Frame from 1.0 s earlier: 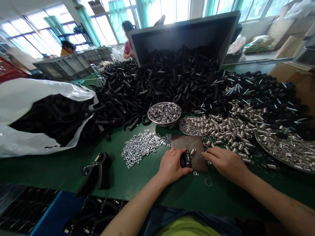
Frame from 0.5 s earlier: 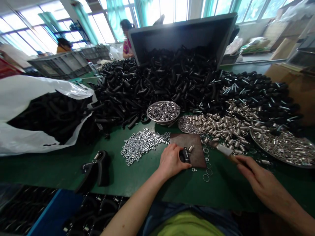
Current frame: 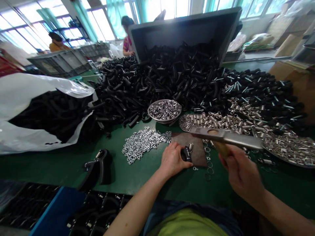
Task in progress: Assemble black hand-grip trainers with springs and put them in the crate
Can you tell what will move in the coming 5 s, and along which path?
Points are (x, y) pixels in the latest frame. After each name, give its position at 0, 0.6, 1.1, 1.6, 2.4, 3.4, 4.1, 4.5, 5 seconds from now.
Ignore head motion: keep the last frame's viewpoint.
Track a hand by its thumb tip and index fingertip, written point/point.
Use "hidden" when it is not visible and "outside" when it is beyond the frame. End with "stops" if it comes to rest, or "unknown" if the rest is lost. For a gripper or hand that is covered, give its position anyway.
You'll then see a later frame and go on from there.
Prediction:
wooden-handled hammer: (221, 143) (228, 166) hidden hidden (230, 162) stops
black grip handle with spring: (186, 154) (186, 155) (181, 151) (186, 154) (193, 159) (195, 164) (191, 170) (192, 173) (192, 174)
black hooked grip handle: hidden hidden hidden (132, 120) (134, 138) (175, 157) (177, 162) stops
left hand: (191, 166)/(185, 150) (191, 167)/(185, 150) (189, 161)/(179, 146) (143, 123)/(144, 120) (145, 134)/(141, 131) (192, 169)/(174, 140) (193, 178)/(182, 149) (195, 176)/(184, 148) (195, 177)/(187, 149)
right hand: (217, 155)/(207, 146) (231, 174)/(228, 162) (188, 144)/(189, 145) unknown

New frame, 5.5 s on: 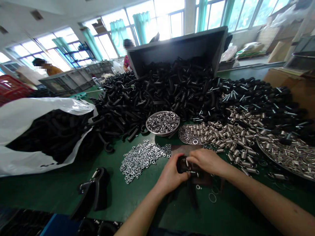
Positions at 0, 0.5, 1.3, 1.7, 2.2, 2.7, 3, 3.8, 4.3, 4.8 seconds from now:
wooden-handled hammer: (234, 187) (234, 187) (234, 187) (234, 187) (234, 187) (234, 187) (234, 187) (198, 165) (200, 173) (234, 185)
black grip handle with spring: (192, 184) (189, 184) (189, 184) (189, 184) (189, 183) (189, 183) (190, 184) (190, 185) (189, 184) (182, 171)
black hooked grip handle: (180, 166) (173, 180) (173, 180) (173, 180) (173, 181) (178, 163) (179, 161) (180, 165) (176, 170) (172, 170)
left hand: (187, 174)/(184, 155) (187, 143)/(187, 139) (188, 137)/(187, 139) (174, 156)/(174, 153) (179, 167)/(178, 168) (183, 169)/(182, 169) (183, 166)/(181, 169) (183, 175)/(184, 170) (178, 178)/(177, 169) (180, 174)/(181, 167)
right hand: (189, 156)/(191, 158) (197, 133)/(195, 133) (194, 133)/(193, 134) (188, 154)/(184, 154) (186, 155)/(179, 155) (190, 163)/(184, 159) (234, 188)/(231, 178) (208, 169)/(198, 159) (210, 182)/(197, 166) (247, 200)/(235, 180)

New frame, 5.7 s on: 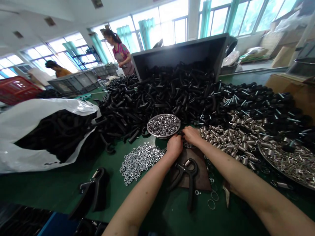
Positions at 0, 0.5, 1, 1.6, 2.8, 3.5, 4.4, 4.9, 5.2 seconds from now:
wooden-handled hammer: (229, 189) (229, 189) (229, 189) (229, 189) (227, 158) (209, 159) (208, 178) (216, 168) (213, 166)
left hand: (181, 140)/(182, 139) (184, 137)/(184, 137) (181, 159)/(181, 159) (184, 169)/(184, 170) (187, 171)/(186, 171) (187, 172)/(186, 171) (187, 175)/(185, 171) (180, 185)/(177, 182) (180, 185)/(178, 183)
right hand: (182, 136)/(182, 132) (190, 133)/(188, 133) (193, 151)/(192, 153) (191, 159)/(190, 159) (235, 177)/(224, 161) (217, 169)/(209, 160) (219, 189)/(209, 177) (220, 188)/(208, 168) (218, 187)/(204, 168)

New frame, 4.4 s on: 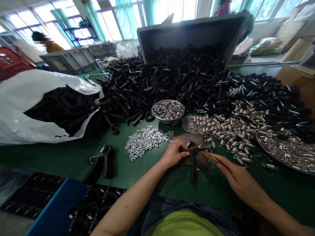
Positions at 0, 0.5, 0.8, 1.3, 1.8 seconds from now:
wooden-handled hammer: (209, 155) (219, 145) (216, 144) (236, 151) (198, 158)
black hooked grip handle: (193, 164) (193, 162) (193, 161) (192, 167) (192, 171)
left hand: (189, 154)/(187, 150) (182, 161)/(180, 159) (182, 161)/(180, 160) (180, 167)/(179, 165) (180, 169)/(179, 167)
right hand: (218, 163)/(209, 155) (221, 161)/(212, 146) (219, 160)/(208, 145) (227, 166)/(215, 152) (213, 166)/(202, 154)

